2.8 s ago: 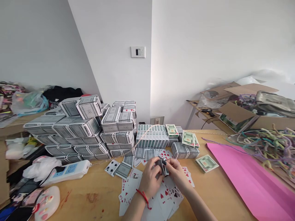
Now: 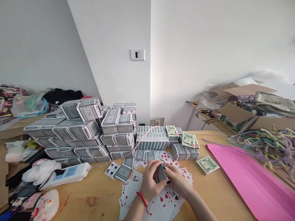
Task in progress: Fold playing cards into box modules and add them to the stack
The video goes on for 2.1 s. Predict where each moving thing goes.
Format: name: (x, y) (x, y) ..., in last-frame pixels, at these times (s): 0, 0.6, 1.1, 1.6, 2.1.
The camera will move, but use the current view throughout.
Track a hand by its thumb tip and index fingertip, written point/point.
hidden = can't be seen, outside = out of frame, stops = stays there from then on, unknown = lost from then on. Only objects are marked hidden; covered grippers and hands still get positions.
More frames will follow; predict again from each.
right hand: (164, 168)/(158, 166) (164, 169)/(158, 167) (165, 171)/(159, 170) (166, 169)/(160, 173) (164, 169)/(160, 167)

